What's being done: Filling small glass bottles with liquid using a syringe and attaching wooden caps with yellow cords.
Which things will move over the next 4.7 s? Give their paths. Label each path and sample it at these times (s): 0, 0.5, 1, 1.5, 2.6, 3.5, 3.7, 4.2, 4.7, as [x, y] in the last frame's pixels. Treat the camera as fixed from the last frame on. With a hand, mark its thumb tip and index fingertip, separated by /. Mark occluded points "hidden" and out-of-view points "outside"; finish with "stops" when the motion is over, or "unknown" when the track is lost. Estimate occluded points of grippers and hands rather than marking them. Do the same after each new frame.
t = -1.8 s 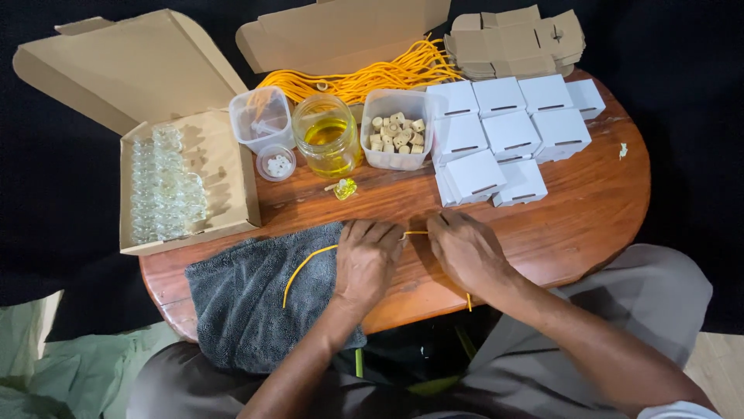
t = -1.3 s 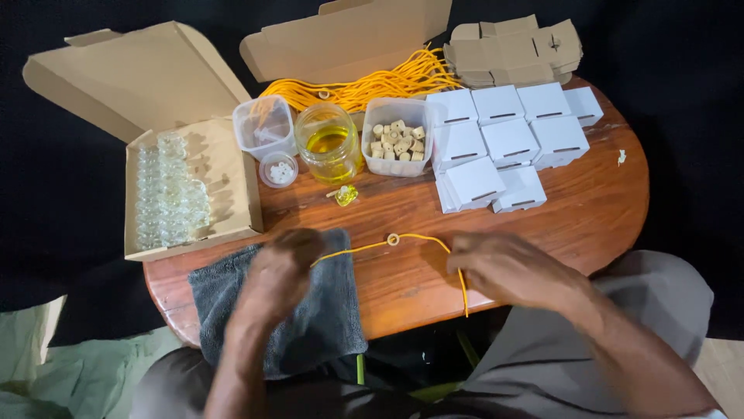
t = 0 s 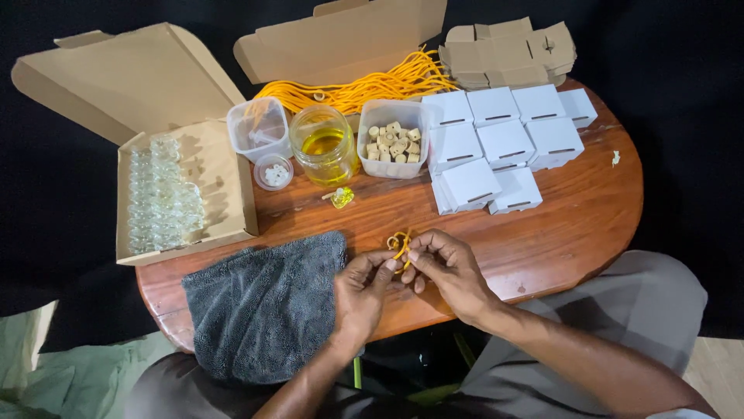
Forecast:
yellow cord with wooden cap: [399, 247] [398, 246] [399, 250] [398, 247] [400, 253] [353, 271] [350, 273] [396, 267] [396, 264]
left hand: [396, 263]/[398, 253] [398, 268]/[401, 259] [405, 272]/[402, 256] [408, 276]/[408, 258] [406, 272]/[407, 277] [276, 229]/[286, 233] [282, 221]/[288, 228] [359, 236]/[359, 252] [362, 246]/[362, 257]
right hand: [412, 254]/[407, 252] [400, 270]/[403, 272] [409, 261]/[411, 259] [410, 262]/[403, 251] [407, 256]/[407, 245] [378, 284]/[396, 294] [383, 290]/[366, 274] [409, 152]/[376, 151] [399, 160]/[374, 145]

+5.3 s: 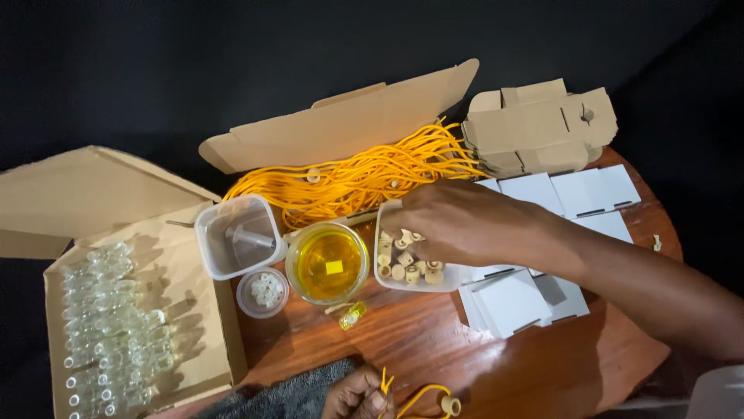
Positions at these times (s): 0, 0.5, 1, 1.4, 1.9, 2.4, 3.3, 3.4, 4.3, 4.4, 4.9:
yellow cord with wooden cap: [432, 399] [433, 397] [432, 398] [432, 398] [431, 400] [424, 415] [429, 405] [431, 404] [445, 414] stops
small wooden bead: hidden hidden hidden hidden hidden hidden [439, 360] [441, 377] [439, 377] [439, 381] [438, 399]
left hand: [384, 396]/[388, 399] [385, 391]/[389, 401] [387, 391]/[390, 401] [389, 390]/[390, 399] [385, 392]/[388, 397] [385, 385]/[394, 392] [402, 359]/[410, 357] [403, 362]/[413, 360] [419, 392]/[431, 392] stops
right hand: [419, 247]/[391, 233] [403, 253]/[385, 257] [442, 238]/[439, 261] [435, 236]/[425, 247] [452, 234]/[445, 253] [450, 234]/[421, 244] [441, 370]/[435, 362] [438, 382]/[433, 374] [439, 385]/[435, 370] [439, 388]/[436, 372] [438, 401]/[436, 393]

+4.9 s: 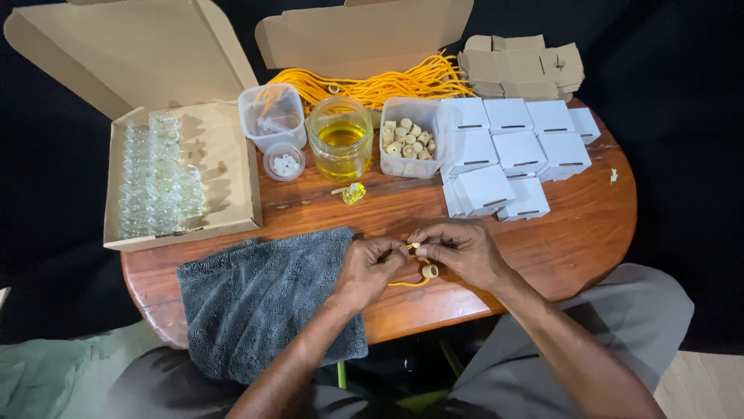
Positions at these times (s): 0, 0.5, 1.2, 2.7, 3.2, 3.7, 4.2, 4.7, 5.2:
yellow cord with wooden cap: [421, 272] [421, 272] [422, 273] [421, 265] [406, 263] [433, 239] [423, 221] [416, 233] [418, 237]
small glass bottle of yellow liquid: [353, 193] [353, 193] [353, 193] [353, 193] [353, 193] [353, 193] [370, 204] [399, 243] [398, 244]
left hand: [399, 254]/[411, 256] [399, 253]/[409, 256] [404, 251]/[412, 259] [403, 260]/[402, 239] [403, 260]/[405, 243] [358, 218]/[330, 206] [372, 216]/[361, 209] [404, 251]/[403, 234] [401, 252]/[407, 234]
right hand: [416, 248]/[415, 240] [419, 245]/[415, 236] [410, 249]/[410, 243] [416, 274]/[405, 242] [415, 267]/[407, 255] [424, 247]/[418, 226] [420, 222]/[410, 204] [421, 234]/[405, 224] [405, 252]/[425, 241]

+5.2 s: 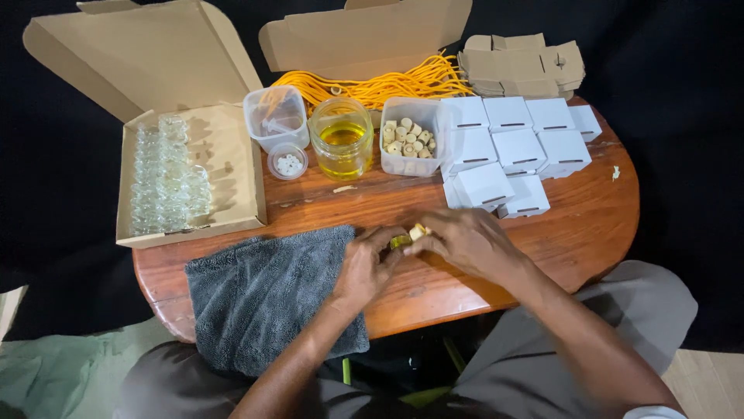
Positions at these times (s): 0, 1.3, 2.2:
left hand: [403, 249]/[408, 231] [407, 250]/[408, 232] [396, 239]/[394, 224]
right hand: [406, 247]/[425, 237] [416, 244]/[420, 242] [414, 238]/[408, 213]

